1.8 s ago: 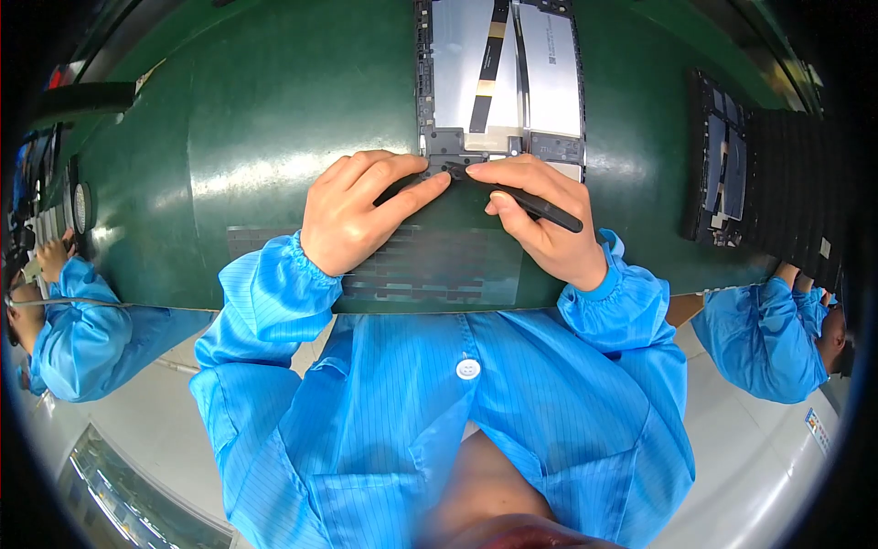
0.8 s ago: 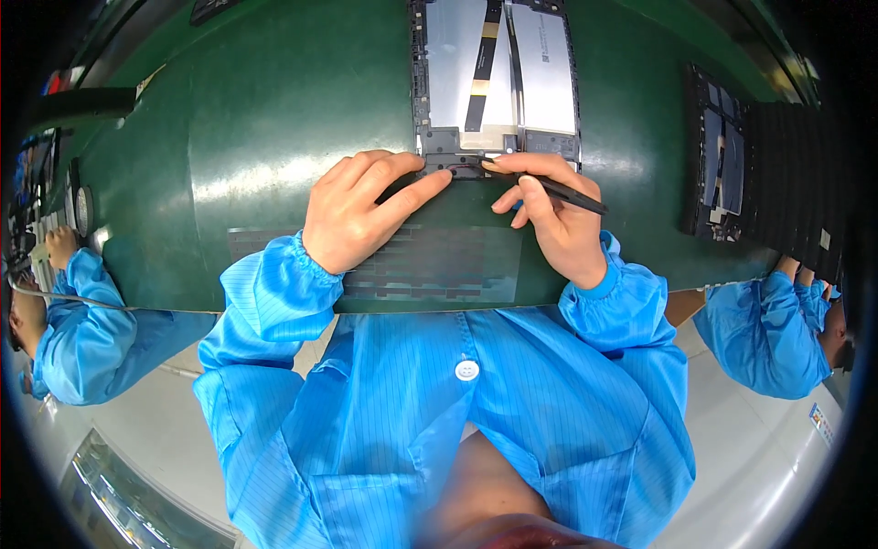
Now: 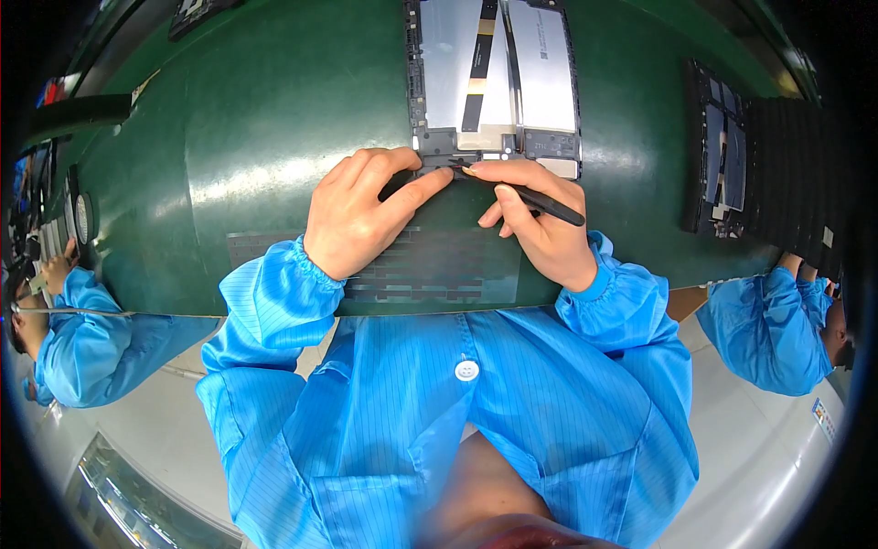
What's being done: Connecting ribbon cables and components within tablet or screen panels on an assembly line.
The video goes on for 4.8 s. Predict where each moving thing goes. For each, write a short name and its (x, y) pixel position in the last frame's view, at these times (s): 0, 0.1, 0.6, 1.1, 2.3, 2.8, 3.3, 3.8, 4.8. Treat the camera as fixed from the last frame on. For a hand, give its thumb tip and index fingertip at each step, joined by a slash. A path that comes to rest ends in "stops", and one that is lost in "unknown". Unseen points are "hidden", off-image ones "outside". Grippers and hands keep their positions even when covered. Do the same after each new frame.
black tweezers: (530, 196) (530, 197) (554, 186) (518, 204) (519, 232) (541, 139) (491, 103) (491, 107) (536, 117)
left hand: (401, 196)/(440, 172) (401, 196)/(440, 172) (399, 193)/(438, 172) (388, 200)/(428, 176) (430, 282)/(470, 266) (431, 273)/(470, 256) (395, 210)/(421, 179) (397, 208)/(421, 179) (399, 208)/(438, 178)
right hand: (492, 192)/(476, 168) (492, 193)/(478, 169) (525, 179)/(508, 164) (484, 201)/(468, 178) (484, 247)/(500, 233) (529, 122)/(523, 126) (465, 100)/(470, 109) (464, 103)/(471, 113) (510, 120)/(513, 120)

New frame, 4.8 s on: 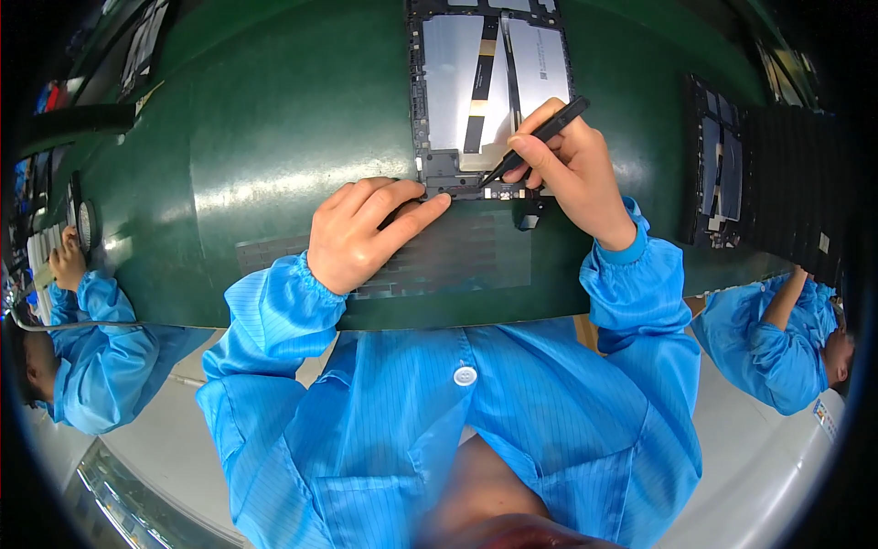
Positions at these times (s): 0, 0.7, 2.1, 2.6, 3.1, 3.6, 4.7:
black tweezers: (536, 139) (531, 140) (558, 122) (536, 110) (570, 100) (601, 89) (588, 187)
open tablet panel: (491, 88) (491, 86) outside outside stops
open tablet panel: hidden hidden outside outside outside (489, 84) (518, 84)
left hand: (405, 225)/(442, 197) (402, 220)/(447, 198) outside outside/(221, 13) (234, 16)/(245, 22) (411, 127)/(395, 92) (426, 214)/(435, 158)
right hand: (512, 142)/(514, 141) (503, 144)/(510, 144) (537, 101)/(528, 79) (506, 93)/(503, 70) (549, 82)/(538, 60) (572, 86)/(586, 49) (544, 188)/(562, 134)

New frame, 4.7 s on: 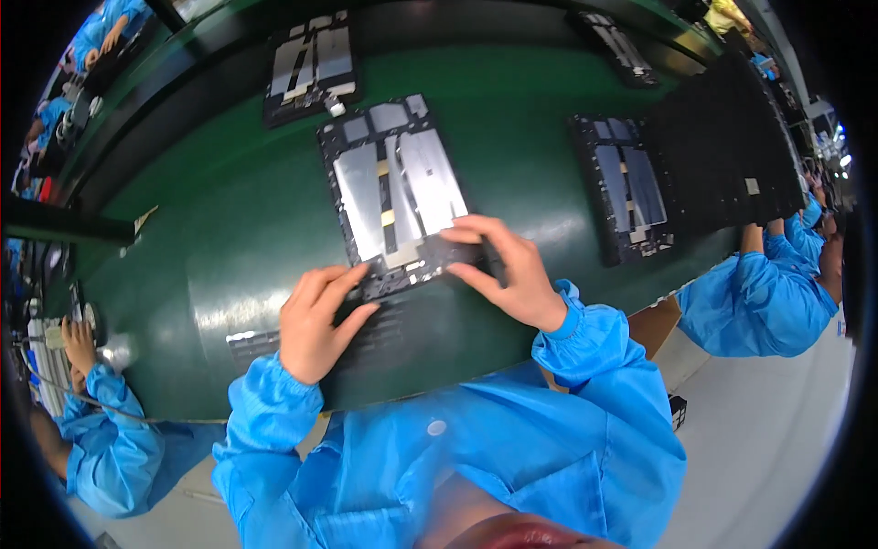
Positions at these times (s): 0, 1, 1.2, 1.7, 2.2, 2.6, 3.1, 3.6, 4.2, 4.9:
black tweezers: (491, 255) (423, 270) (440, 270) (440, 259) (443, 260) (441, 258) (438, 268) (415, 263) (443, 261) (459, 273)
open tablet panel: (397, 195) (385, 197) (385, 202) (377, 195) (382, 197) (380, 194) (386, 194) (384, 195) (389, 198) (393, 197)
left hand: (367, 309)/(361, 264) (380, 292)/(378, 283) (394, 295)/(390, 285) (393, 290)/(388, 279) (402, 291)/(393, 284) (400, 295)/(389, 290) (382, 313)/(390, 291) (358, 322)/(379, 293) stops
right hand: (457, 267)/(455, 219) (404, 284)/(384, 259) (411, 281)/(399, 254) (412, 272)/(402, 251) (417, 275)/(402, 251) (415, 273)/(399, 249) (414, 277)/(399, 257) (402, 280)/(379, 256) (421, 271)/(401, 244) (436, 278)/(424, 267)

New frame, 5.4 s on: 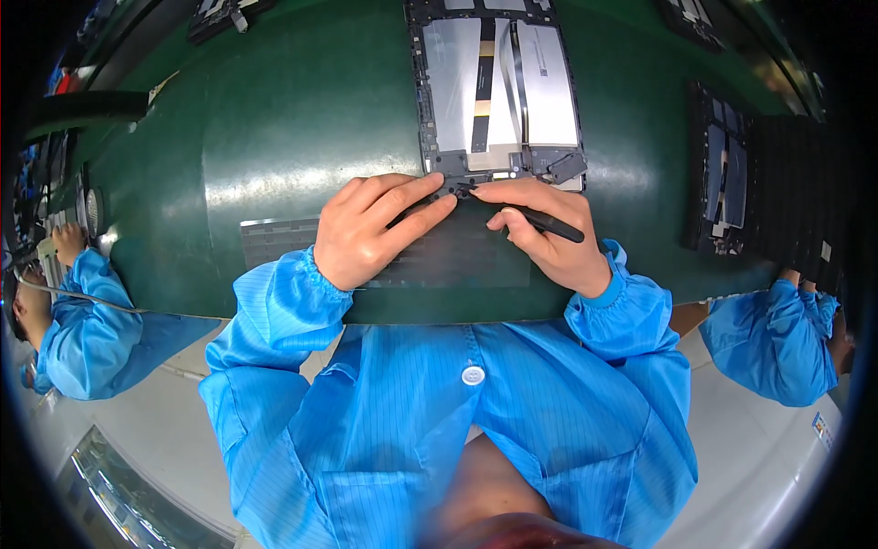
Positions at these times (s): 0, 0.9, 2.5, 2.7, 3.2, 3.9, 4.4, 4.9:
black tweezers: (532, 217) (527, 235) (495, 125) (495, 125) (546, 140) stops
left hand: (412, 225)/(447, 196) (430, 289)/(472, 272) (413, 220)/(439, 200) (412, 227)/(447, 200) (414, 219)/(455, 197) stops
right hand: (500, 218)/(482, 193) (499, 246)/(508, 236) (467, 129)/(476, 133) (467, 129)/(476, 133) (520, 142)/(522, 139) (518, 139)/(519, 139) (514, 144)/(518, 142) (513, 145)/(517, 146)

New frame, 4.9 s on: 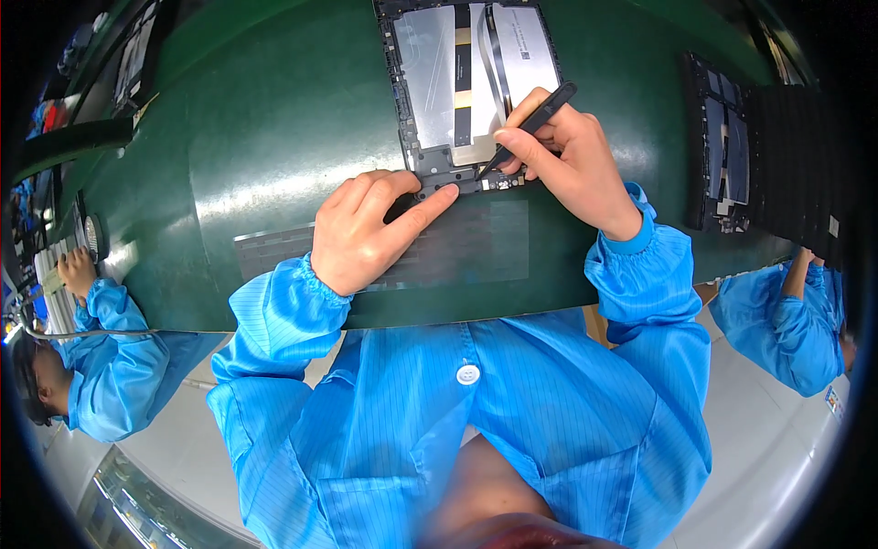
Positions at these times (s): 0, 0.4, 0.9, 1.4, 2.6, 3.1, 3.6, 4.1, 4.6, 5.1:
black tweezers: (530, 126) (535, 127) (527, 89) outside (621, 139) (495, 174) (495, 171) (496, 169) (490, 171) (486, 171)
open tablet panel: (472, 81) (472, 85) (446, 64) (162, 49) stops
open tablet panel: hidden hidden hidden outside (477, 82) stops
left hand: (405, 222)/(450, 191) (423, 213)/(467, 187) (418, 210)/(434, 178) (243, 20)/outside (399, 188)/(400, 144) (440, 198)/(440, 184) (446, 202)/(437, 186) (441, 201)/(439, 173) (438, 210)/(433, 195) (411, 226)/(442, 199)
right hand: (499, 136)/(504, 136) (503, 132)/(507, 132) (532, 70)/(515, 72) outside (594, 130)/(599, 103) (474, 191)/(461, 165) (469, 190)/(454, 161) (465, 190)/(452, 158) (465, 195)/(447, 166) (463, 188)/(442, 159)

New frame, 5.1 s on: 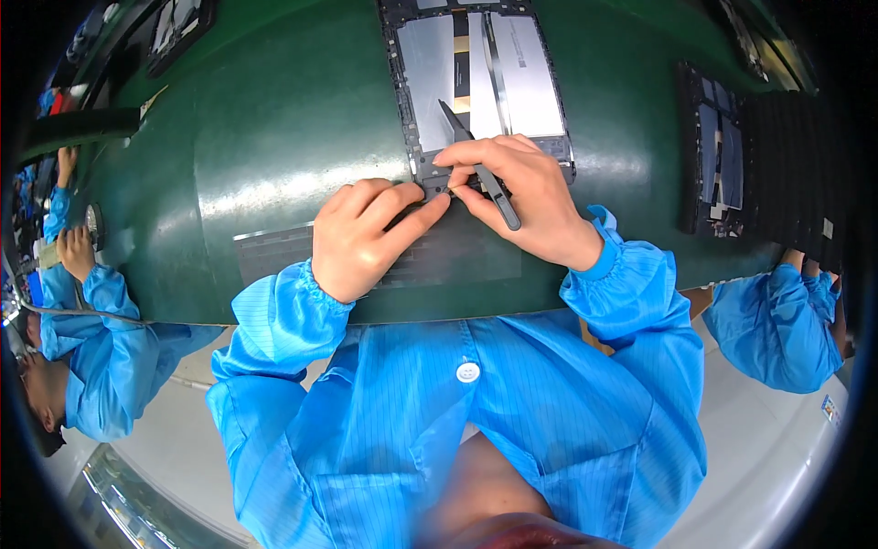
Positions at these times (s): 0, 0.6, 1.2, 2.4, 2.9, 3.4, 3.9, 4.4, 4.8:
black tweezers: (483, 170) (507, 178) (528, 195) (516, 213) (525, 214) (515, 213) (493, 118) (471, 118) (471, 118)
left hand: (409, 223)/(439, 197) (409, 224)/(445, 192) (416, 216)/(443, 191) (405, 231)/(433, 199) (429, 278)/(461, 261) (429, 277)/(465, 259) (409, 225)/(433, 205) (401, 217)/(419, 200) (402, 217)/(420, 200)
right hand: (461, 187)/(441, 158) (478, 187)/(457, 157) (494, 200)/(476, 178) (485, 214)/(466, 193) (496, 225)/(494, 212) (484, 226)/(495, 216) (465, 124)/(473, 124) (441, 126)/(453, 129) (441, 126)/(457, 130)

